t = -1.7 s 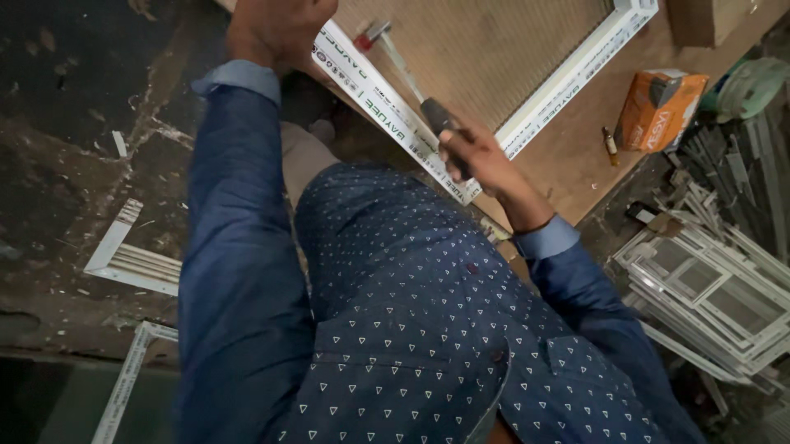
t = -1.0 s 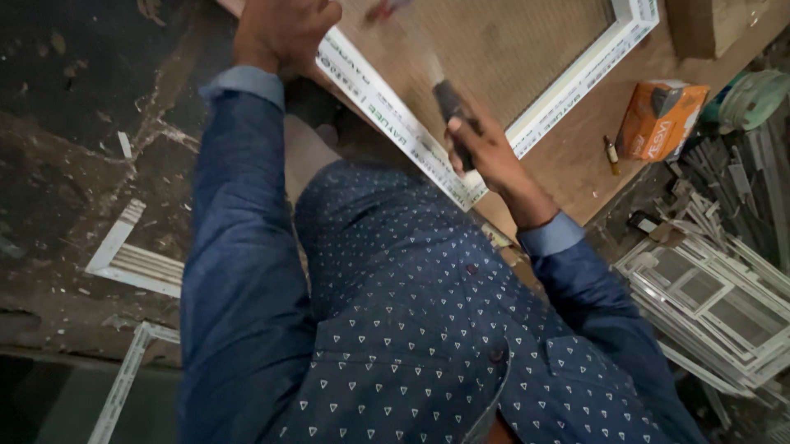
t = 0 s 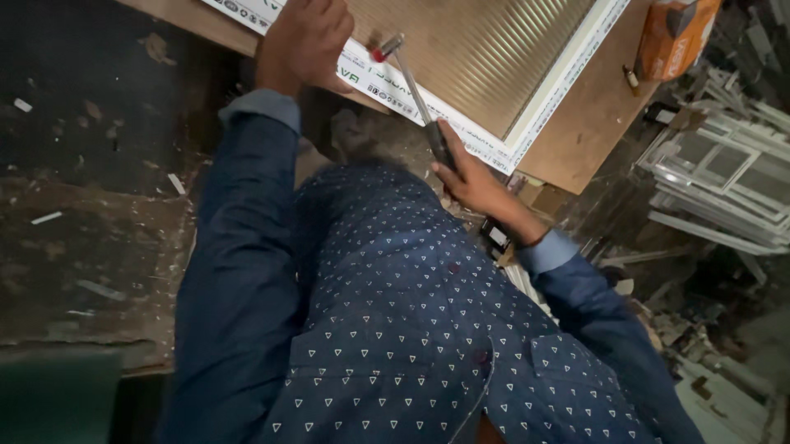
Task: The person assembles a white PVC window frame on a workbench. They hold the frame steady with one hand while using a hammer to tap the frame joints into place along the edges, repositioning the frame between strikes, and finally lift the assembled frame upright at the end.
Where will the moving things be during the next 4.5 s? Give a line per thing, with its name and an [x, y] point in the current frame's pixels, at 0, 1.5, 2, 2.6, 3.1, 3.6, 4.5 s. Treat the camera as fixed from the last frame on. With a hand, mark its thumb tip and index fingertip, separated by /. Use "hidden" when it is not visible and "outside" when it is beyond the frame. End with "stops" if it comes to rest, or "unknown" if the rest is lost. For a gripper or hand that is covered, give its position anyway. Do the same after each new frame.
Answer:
hammer with red tip and black grip: [423, 113] [365, 90] [331, 94] [322, 120] [340, 127] [347, 119] [322, 97]
white PVC window frame with ribbed pane: [463, 37] outside stops
left hand: [343, 84]/[339, 21] [302, 72]/[289, 48] [216, 66]/[242, 74] [203, 101]/[238, 126] [256, 112]/[257, 115] [248, 98]/[262, 100] [232, 34]/[242, 50]
right hand: [439, 170]/[444, 125] [401, 147]/[386, 99] [386, 139]/[352, 101] [376, 159]/[362, 126] [385, 163]/[374, 135] [393, 155]/[383, 127] [358, 135]/[348, 125]

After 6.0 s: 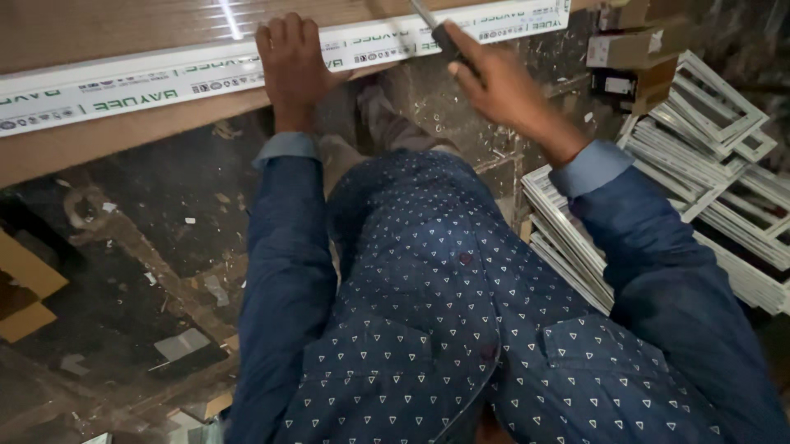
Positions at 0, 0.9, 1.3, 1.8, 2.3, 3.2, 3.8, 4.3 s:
hammer with red tip and black grip: [432, 22] [402, 39] [425, 13] [412, 18] [419, 1] [379, 3] outside [341, 25]
white PVC window frame with ribbed pane: [272, 12] [243, 17] [240, 19] [238, 15] [294, 10] [285, 7] [275, 5] outside
left hand: [346, 66]/[307, 30] [358, 60]/[319, 30] [357, 56]/[317, 26] [353, 54]/[319, 2] [318, 51]/[274, 4] [313, 55]/outside [287, 52]/outside [281, 63]/[224, 23]
right hand: [455, 73]/[447, 27] [437, 72]/[425, 26] [440, 53]/[431, 4] [441, 60]/[431, 14] [424, 34]/outside [410, 46]/outside [377, 40]/outside [377, 63]/[362, 20]

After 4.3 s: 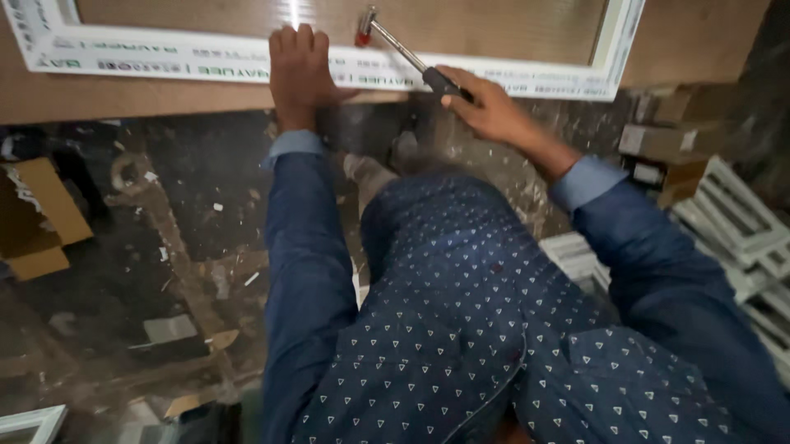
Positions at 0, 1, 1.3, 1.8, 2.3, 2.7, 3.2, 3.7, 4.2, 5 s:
hammer with red tip and black grip: [420, 67] [394, 88] [394, 85] [403, 91] [365, 77] [376, 88] [370, 96] [392, 76] [368, 103] [365, 83]
white PVC window frame with ribbed pane: [339, 15] outside outside outside outside [332, 37] [347, 56] [347, 59] [348, 59] [340, 56]
left hand: [356, 87]/[321, 46] [305, 64]/[325, 77] [321, 72]/[330, 77] [334, 78]/[329, 78] [306, 112]/[272, 56] [316, 103]/[287, 65] [316, 104]/[288, 68] [316, 104]/[288, 72] [317, 105]/[289, 68] [317, 98]/[288, 68]
right hand: [442, 103]/[438, 66] [434, 113]/[409, 91] [436, 110]/[412, 88] [441, 105]/[419, 97] [393, 104]/[384, 70] [405, 126]/[398, 91] [392, 125]/[384, 81] [402, 116]/[405, 72] [391, 131]/[389, 81] [390, 122]/[385, 86]

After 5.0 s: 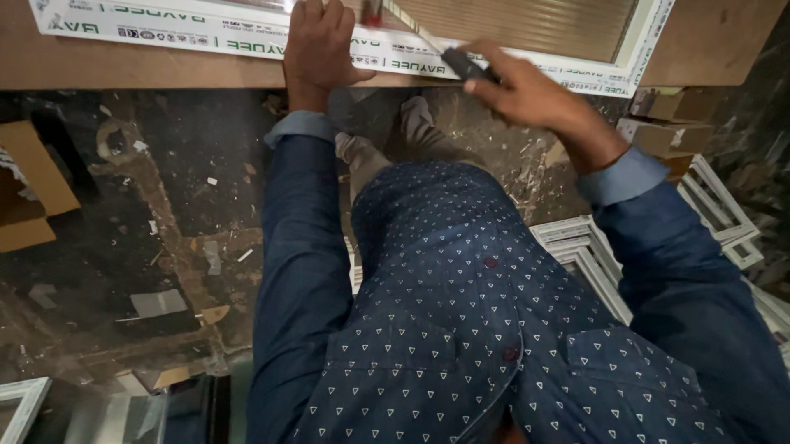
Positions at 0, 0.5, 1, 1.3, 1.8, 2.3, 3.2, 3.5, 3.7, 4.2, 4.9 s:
hammer with red tip and black grip: [438, 47] [436, 60] [440, 40] [433, 57] [424, 31] [406, 55] [392, 35] [380, 40] [380, 38] [395, 3] outside
white PVC window frame with ribbed pane: [401, 15] [399, 16] [405, 14] [402, 14] [397, 6] [398, 5] outside outside outside outside outside
left hand: [368, 62]/[343, 24] [367, 65]/[345, 23] [366, 66]/[343, 20] [337, 69]/[299, 17] [338, 63]/[300, 19] [336, 59]/[302, 17] [328, 50]/[287, 4] [300, 54]/outside [298, 52]/[253, 0] [308, 55]/outside [325, 61]/[283, 8]
right hand: [462, 93]/[457, 53] [457, 85]/[461, 37] [463, 88]/[461, 50] [457, 96]/[453, 53] [443, 77]/[440, 22] [430, 89]/[429, 31] [415, 88]/[411, 43] [405, 89]/[402, 44] [408, 80]/[402, 31] [418, 60]/[410, 12] [428, 60]/[432, 12]

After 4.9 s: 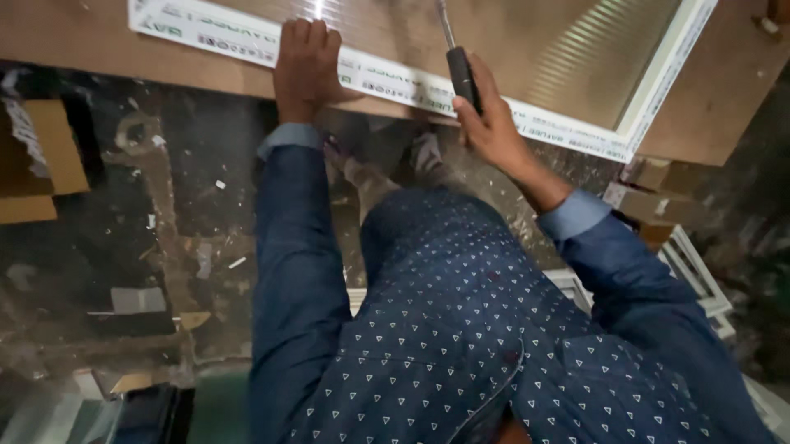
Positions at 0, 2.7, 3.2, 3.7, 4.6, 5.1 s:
hammer with red tip and black grip: [452, 47] [406, 77] [421, 47] [390, 68] [395, 22] [335, 32]
white PVC window frame with ribbed pane: [463, 31] [513, 36] [519, 27] [516, 18] [516, 12] [509, 3]
left hand: [358, 92]/[331, 43] [338, 81]/[311, 31] [333, 78]/[303, 29] [314, 76]/[281, 22] [316, 65]/outside [297, 44]/outside
right hand: [453, 103]/[464, 66] [439, 110]/[435, 65] [437, 93]/[435, 48] [427, 102]/[417, 59] [414, 74]/[410, 25] [373, 68]/[355, 27]

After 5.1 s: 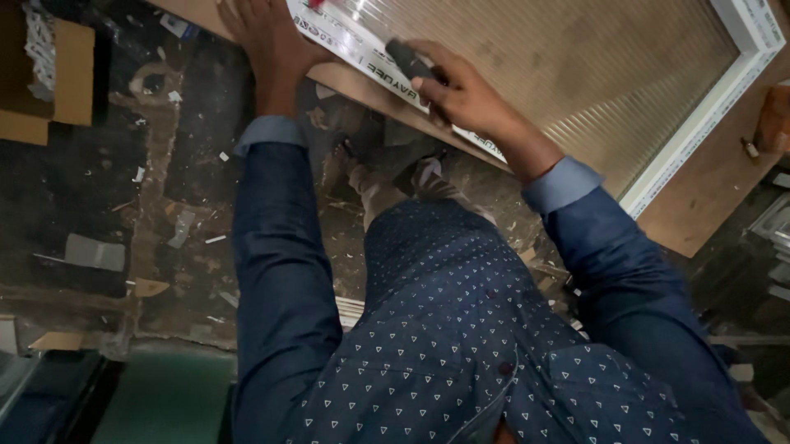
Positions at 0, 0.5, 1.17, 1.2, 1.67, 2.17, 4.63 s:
hammer with red tip and black grip: [388, 43] [372, 38] [603, 173] [619, 178] [730, 200] [766, 222] [766, 222]
white PVC window frame with ribbed pane: [543, 59] [530, 37] [515, 10] [517, 6] outside outside hidden
right hand: [414, 84]/[406, 43] [397, 72]/[403, 23] [544, 189]/[557, 179] [556, 191]/[569, 181] [626, 182]/[644, 178] [553, 210]/[545, 220] unknown

